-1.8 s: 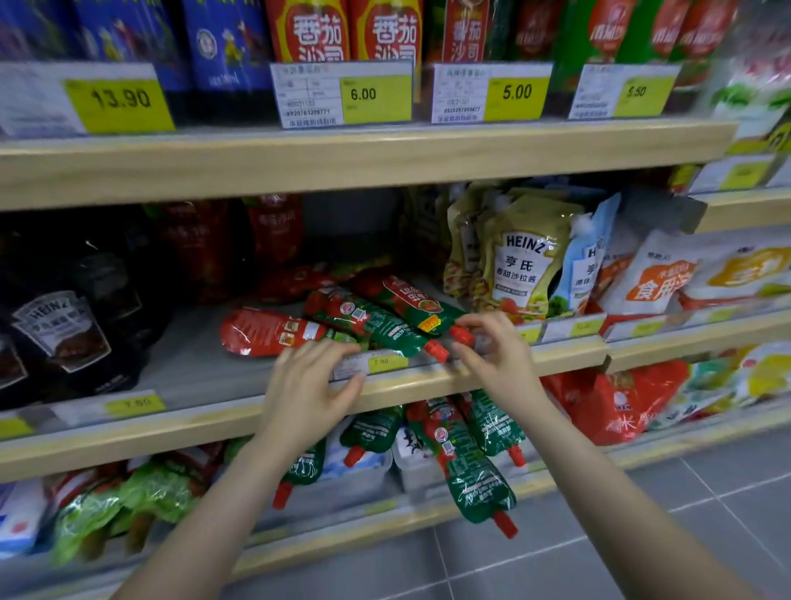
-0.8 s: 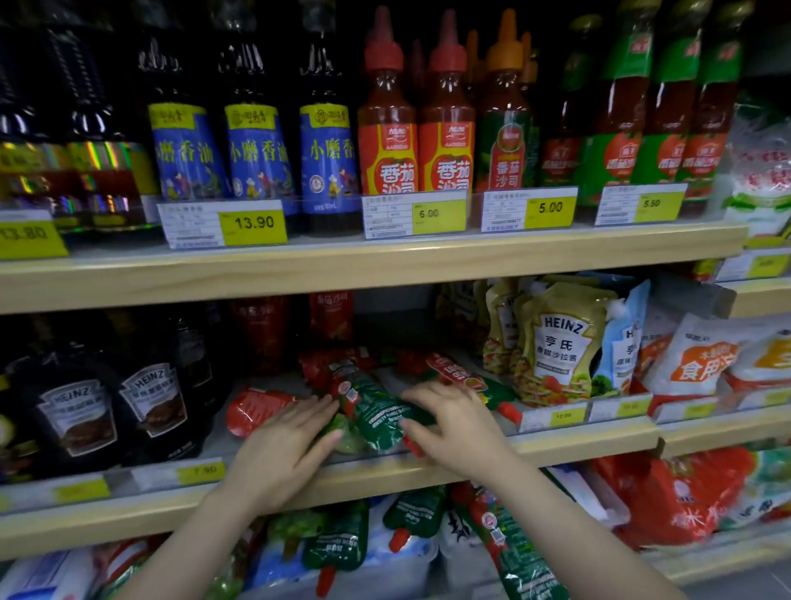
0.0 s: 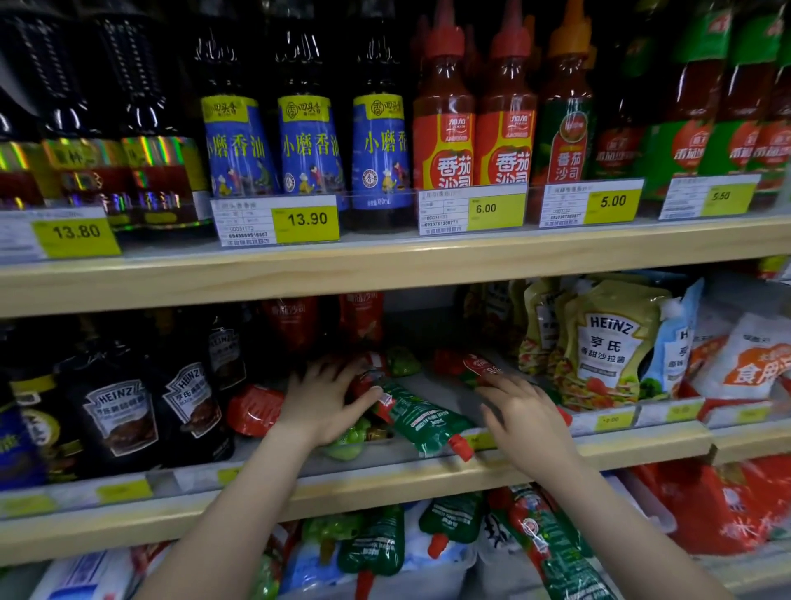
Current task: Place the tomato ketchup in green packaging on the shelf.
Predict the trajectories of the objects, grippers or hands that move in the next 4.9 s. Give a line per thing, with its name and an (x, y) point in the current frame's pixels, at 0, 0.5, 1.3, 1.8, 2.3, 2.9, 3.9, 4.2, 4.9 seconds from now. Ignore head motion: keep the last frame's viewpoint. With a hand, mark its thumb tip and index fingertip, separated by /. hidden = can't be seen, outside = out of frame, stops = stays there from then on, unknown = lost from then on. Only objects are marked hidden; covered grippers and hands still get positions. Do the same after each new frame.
green ketchup pouch with red cap: (480, 370) (501, 382) (548, 372) (616, 378) (662, 402) (641, 441) (606, 355) (519, 353) (492, 331)
green ketchup pouch with red cap: (414, 417) (387, 398) (446, 421) (446, 421) (446, 421) (446, 421) (446, 421) (435, 424) (430, 418)
left hand: (376, 388)/(362, 356) (484, 415)/(481, 385) (536, 376)/(542, 355) (589, 417)/(596, 386) (651, 456)/(626, 382) (624, 487)/(608, 445) (529, 389)/(517, 348) (412, 400)/(407, 389) (414, 397)/(399, 373)
right hand: (482, 405)/(474, 387) (547, 424)/(528, 394) (571, 345)/(565, 340) (675, 326)/(667, 334) (681, 348)/(687, 344) (646, 371)/(632, 380) (561, 358)/(589, 332) (495, 357)/(514, 331) (482, 366)/(511, 343)

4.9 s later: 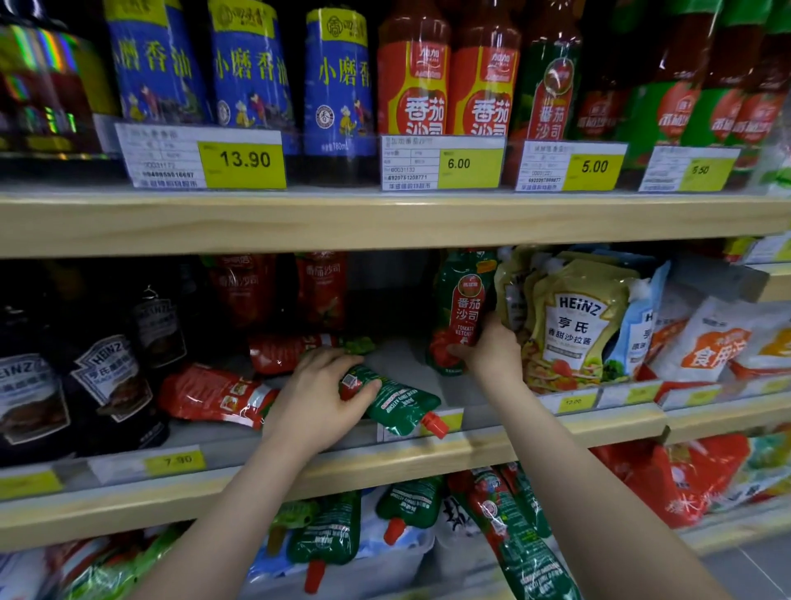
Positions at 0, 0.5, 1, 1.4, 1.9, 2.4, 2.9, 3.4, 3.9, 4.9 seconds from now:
green ketchup pouch with red cap: (461, 309) (458, 305) (469, 280) (469, 280) (469, 280) (469, 280) (469, 280) (463, 293) (465, 297) (461, 302)
green ketchup pouch with red cap: (389, 400) (390, 403) (404, 406) (466, 374) (442, 351) (423, 344) (410, 327) (410, 309) (412, 302) (408, 307)
red ketchup pouch with light green top: (297, 351) (297, 351) (297, 351) (297, 351) (297, 351) (323, 350) (262, 354) (291, 355) stops
red ketchup pouch with light green top: (220, 398) (220, 398) (220, 398) (220, 398) (220, 398) (220, 398) (220, 398) (220, 398) (220, 398) (256, 405)
left hand: (375, 378)/(361, 352) (376, 377)/(364, 349) (400, 406)/(380, 354) (439, 377)/(435, 350) (441, 375)/(430, 360) (329, 357)/(327, 329) (336, 360)/(332, 336) (411, 354)/(384, 330) (419, 344)/(380, 306) (260, 398)/(268, 371)
right hand: (449, 347)/(479, 324) (442, 335)/(476, 315) (445, 415)/(436, 388) (483, 328)/(484, 317) (464, 279)/(465, 301) (406, 366)/(435, 344) (394, 352)/(432, 331) (447, 351)/(435, 333) (461, 350)/(448, 339) (327, 420)/(312, 394)

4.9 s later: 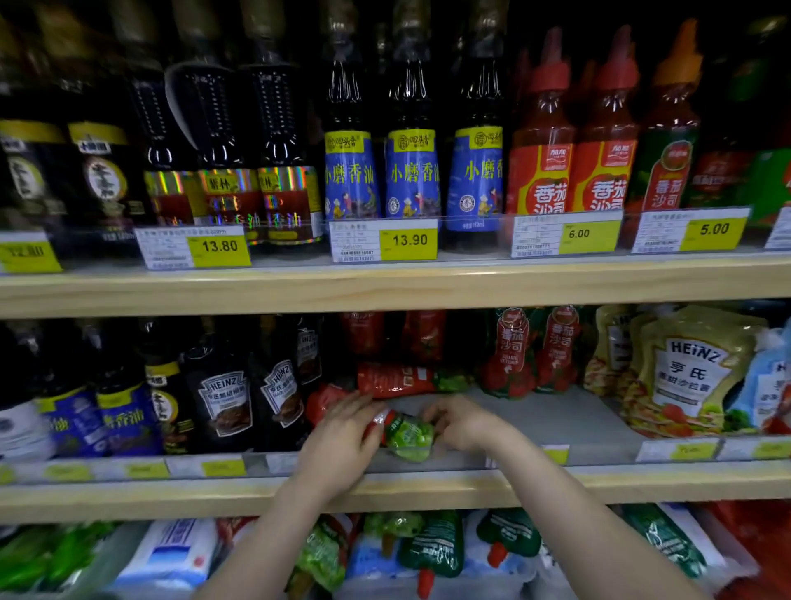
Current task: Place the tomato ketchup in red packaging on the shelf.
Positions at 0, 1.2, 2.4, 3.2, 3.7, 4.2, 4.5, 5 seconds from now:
red ketchup pouch with light green top: (405, 380) (402, 382) (434, 406) (526, 459) (562, 462) (545, 448) (515, 409) (462, 389)
red ketchup pouch with light green top: (381, 423) (353, 436) (360, 438) stops
left hand: (385, 418)/(388, 394) (372, 410)/(371, 409) (376, 418)/(379, 410) (519, 507)/(522, 451) (601, 526)/(551, 415) (547, 478)/(511, 425) (528, 445)/(503, 413) (395, 442)/(388, 430)
right hand: (437, 441)/(422, 417) (410, 408)/(402, 401) (440, 409)/(427, 397) (531, 466)/(538, 472) (581, 447)/(569, 453) (533, 446)/(545, 416) (501, 423)/(514, 381) (455, 396)/(467, 357)

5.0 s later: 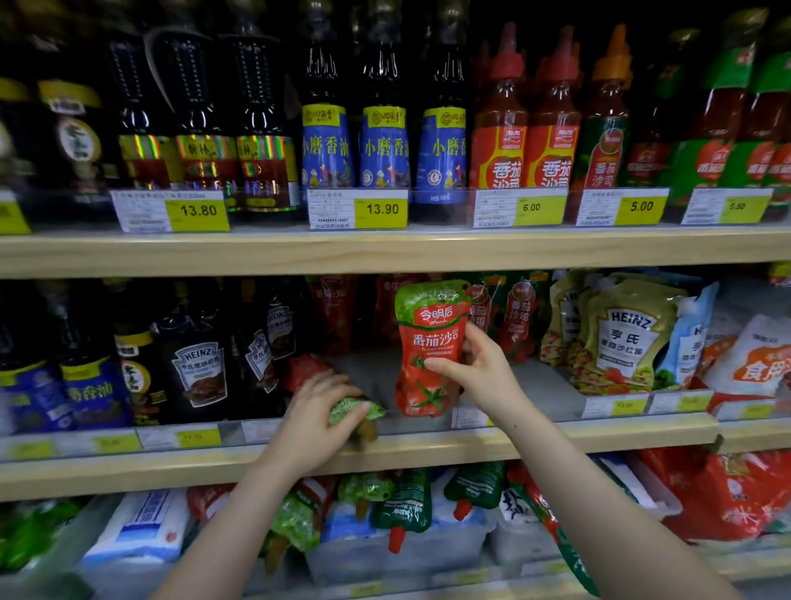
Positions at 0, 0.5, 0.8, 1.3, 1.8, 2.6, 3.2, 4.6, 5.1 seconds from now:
red ketchup pouch with light green top: (430, 346) (410, 340) (412, 341) (413, 322) (410, 319) stops
red ketchup pouch with light green top: (334, 396) (348, 388) (350, 393) (350, 392) (352, 392) (360, 393) (362, 363) (346, 329) (341, 324)
left hand: (368, 405)/(361, 397) (371, 393)/(364, 372) (364, 389)/(358, 368) (361, 390)/(358, 367) (362, 391)/(359, 366) (352, 400)/(369, 368) (365, 362)/(363, 357) (276, 435)/(287, 409) (349, 382)/(346, 353)
right hand: (424, 359)/(434, 323) (404, 350)/(416, 321) (407, 374)/(426, 349) (418, 354)/(430, 335) (407, 360)/(405, 347) (398, 423)/(383, 393) (385, 315)/(377, 337) (343, 357)/(366, 336) (404, 369)/(403, 355)

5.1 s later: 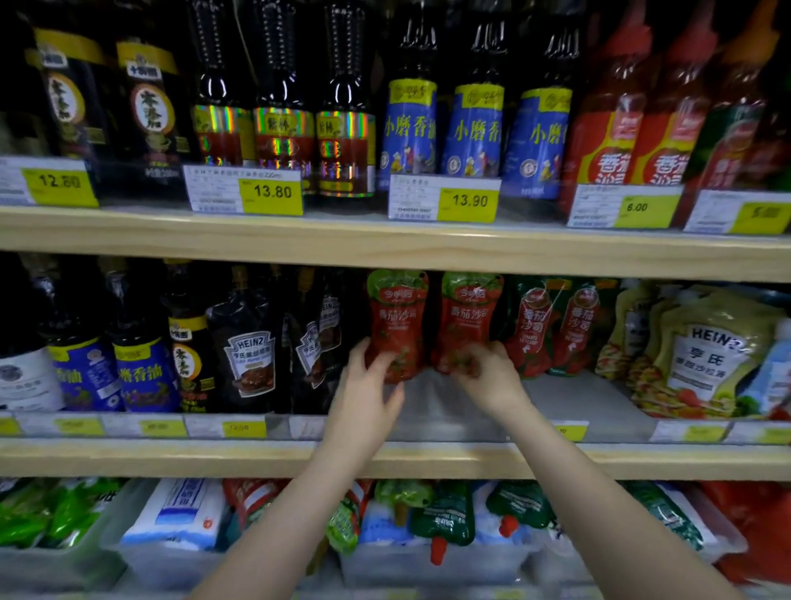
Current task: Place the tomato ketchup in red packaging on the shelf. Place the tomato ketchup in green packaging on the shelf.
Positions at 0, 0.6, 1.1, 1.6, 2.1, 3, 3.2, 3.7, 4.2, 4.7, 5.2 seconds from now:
green ketchup pouch with red cap: hidden hidden hidden hidden hidden (659, 519) (659, 519) (659, 519) (659, 519) (659, 519) (725, 520)
left hand: (400, 383)/(397, 351) (417, 371)/(412, 348) (473, 380)/(469, 359) (526, 384)/(526, 359) (530, 380)/(530, 356) (577, 462)/(573, 418) (586, 456)/(571, 417) (595, 456)/(571, 418) (671, 582)/(650, 525) (651, 581)/(631, 522) (716, 532)/(707, 494)
right hand: (455, 373)/(453, 357) (461, 374)/(454, 355) (535, 380)/(518, 364) (551, 375)/(534, 359) (575, 384)/(556, 365) (663, 446)/(636, 412) (673, 454)/(637, 414) (673, 458)/(639, 413) (729, 567)/(714, 544) (692, 564)/(706, 586) outside

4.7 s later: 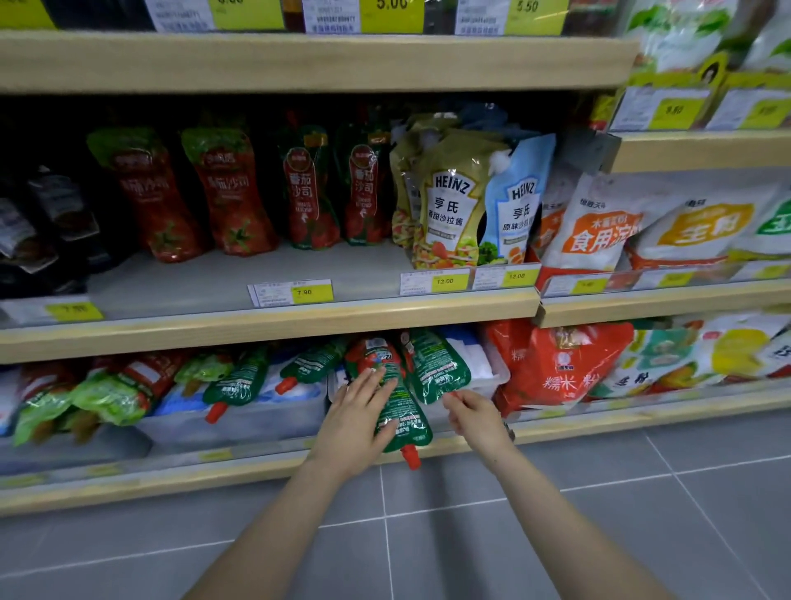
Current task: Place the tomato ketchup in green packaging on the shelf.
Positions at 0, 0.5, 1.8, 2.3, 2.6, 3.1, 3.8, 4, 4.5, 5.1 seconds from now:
green ketchup pouch with red cap: (434, 364) (454, 355) (419, 321) (400, 241) (358, 203) (360, 210) (366, 203) (368, 204) (361, 198) (361, 198)
left hand: (397, 413)/(395, 370) (444, 366)/(446, 336) (423, 400)/(408, 348) (329, 303)/(311, 272) (277, 300)/(254, 292) (280, 301)/(255, 293) (280, 301)/(256, 292) (278, 301)/(256, 293) (313, 315)/(296, 284) (312, 310)/(293, 279)
right hand: (444, 396)/(446, 411) (463, 347)/(469, 373) (414, 331)/(417, 314) (382, 280)/(397, 239) (344, 232)/(362, 195) (344, 246)/(383, 215) (353, 235)/(384, 218) (361, 237)/(393, 214) (389, 375)/(399, 349) (396, 410)/(408, 396)

